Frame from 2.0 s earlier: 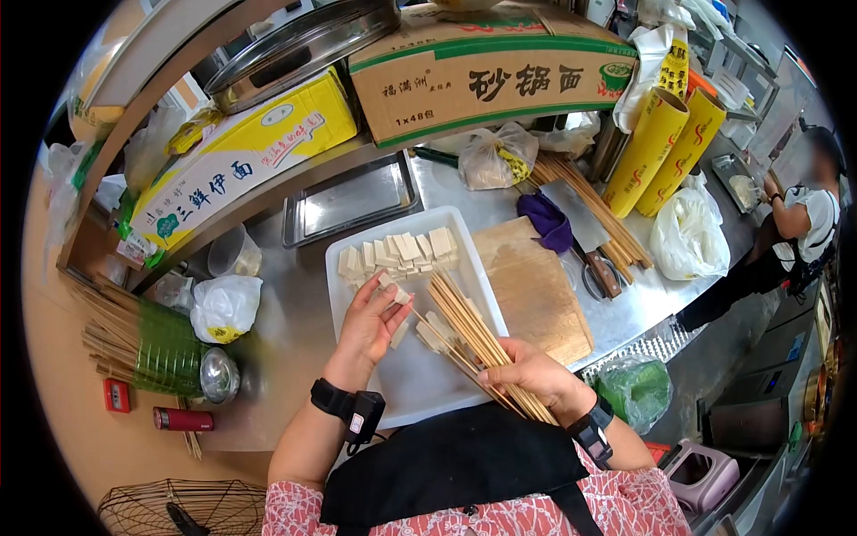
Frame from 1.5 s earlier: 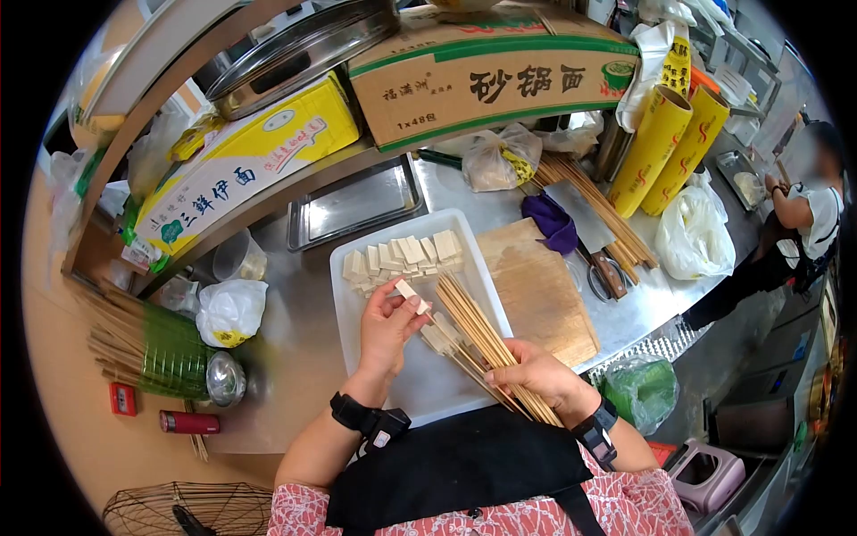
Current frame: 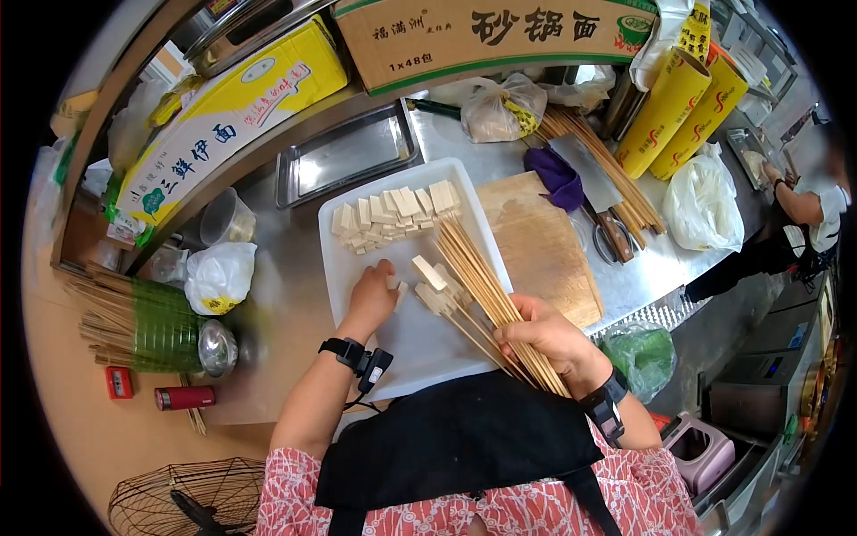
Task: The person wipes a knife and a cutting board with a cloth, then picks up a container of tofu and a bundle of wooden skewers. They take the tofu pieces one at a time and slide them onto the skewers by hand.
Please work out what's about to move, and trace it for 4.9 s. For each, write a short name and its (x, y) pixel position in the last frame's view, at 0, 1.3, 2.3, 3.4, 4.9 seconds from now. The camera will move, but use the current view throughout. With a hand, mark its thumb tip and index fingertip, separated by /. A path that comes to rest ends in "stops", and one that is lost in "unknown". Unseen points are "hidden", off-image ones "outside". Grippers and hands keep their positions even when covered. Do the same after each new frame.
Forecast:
white tofu piece: (428, 272) (417, 278) (433, 284) (435, 296) (426, 307)
white tofu piece: (394, 281) (389, 237) (415, 254) (422, 274) (412, 288)
white tofu piece: hidden hidden hidden (353, 225) (375, 240)
left hand: (390, 291)/(392, 271) (373, 231)/(378, 222) (413, 254)/(407, 232) (344, 218)/(353, 203) (362, 237)/(367, 218)
right hand: (498, 333)/(489, 321) (483, 348)/(476, 320) (487, 345)/(482, 321) (487, 346)/(480, 322) (480, 352)/(471, 328)

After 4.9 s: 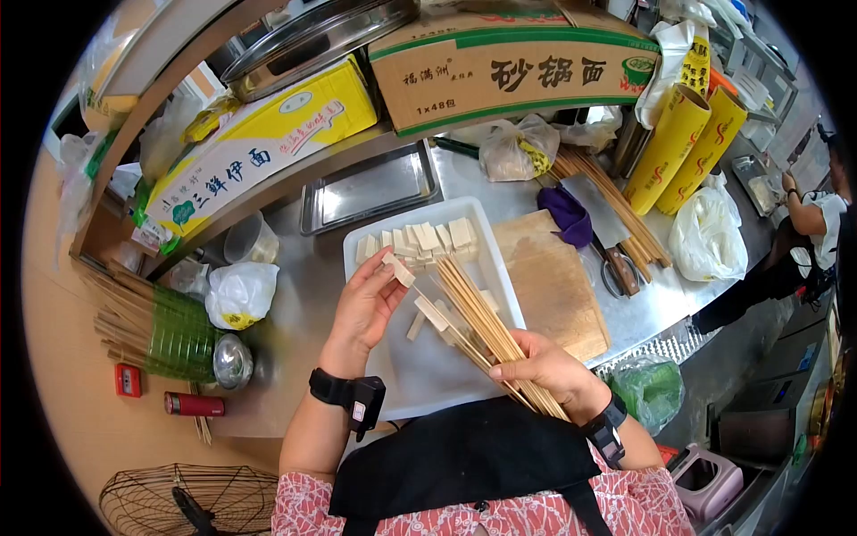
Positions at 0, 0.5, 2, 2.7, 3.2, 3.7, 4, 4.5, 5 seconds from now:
white tofu piece: (433, 314) (433, 314) (456, 313) (443, 311) (443, 311) (443, 310) (442, 311) hidden hidden
white tofu piece: (399, 269) (401, 270) (441, 296) (427, 308) (428, 309) (428, 309) (428, 312) (431, 311) (452, 325)
white tofu piece: (415, 327) (415, 327) hidden (382, 283) (398, 276) (400, 278) (404, 278) (408, 279) (439, 291)
left hand: (389, 266)/(392, 249) (396, 269)/(396, 248) (417, 329)/(414, 314) (380, 282)/(382, 267) (385, 275)/(391, 260) (393, 275)/(395, 258) (398, 274)/(395, 256) (409, 277)/(403, 257) (440, 289)/(434, 267)
right hand: (492, 373)/(484, 352) (491, 371)/(484, 351) (508, 361)/(497, 345) (493, 374)/(484, 351) (496, 376)/(488, 355) (494, 377)/(488, 354) (494, 376)/(488, 354) (494, 374)/(488, 353) (501, 368)/(492, 346)

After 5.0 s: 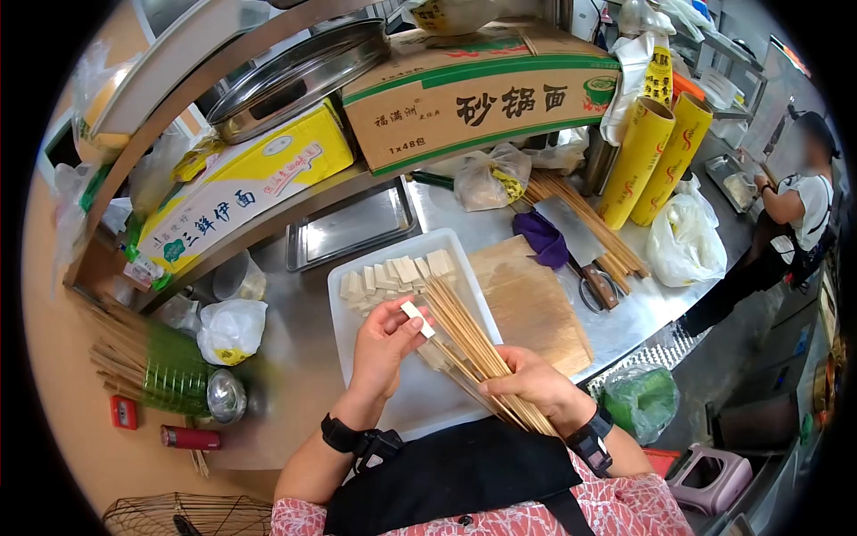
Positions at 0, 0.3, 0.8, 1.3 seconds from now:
white tofu piece: (418, 320) (427, 324) (436, 326) (434, 329)
left hand: (418, 319)/(412, 298) (427, 322)/(421, 304) (410, 393)/(414, 379) (371, 393)/(341, 350)

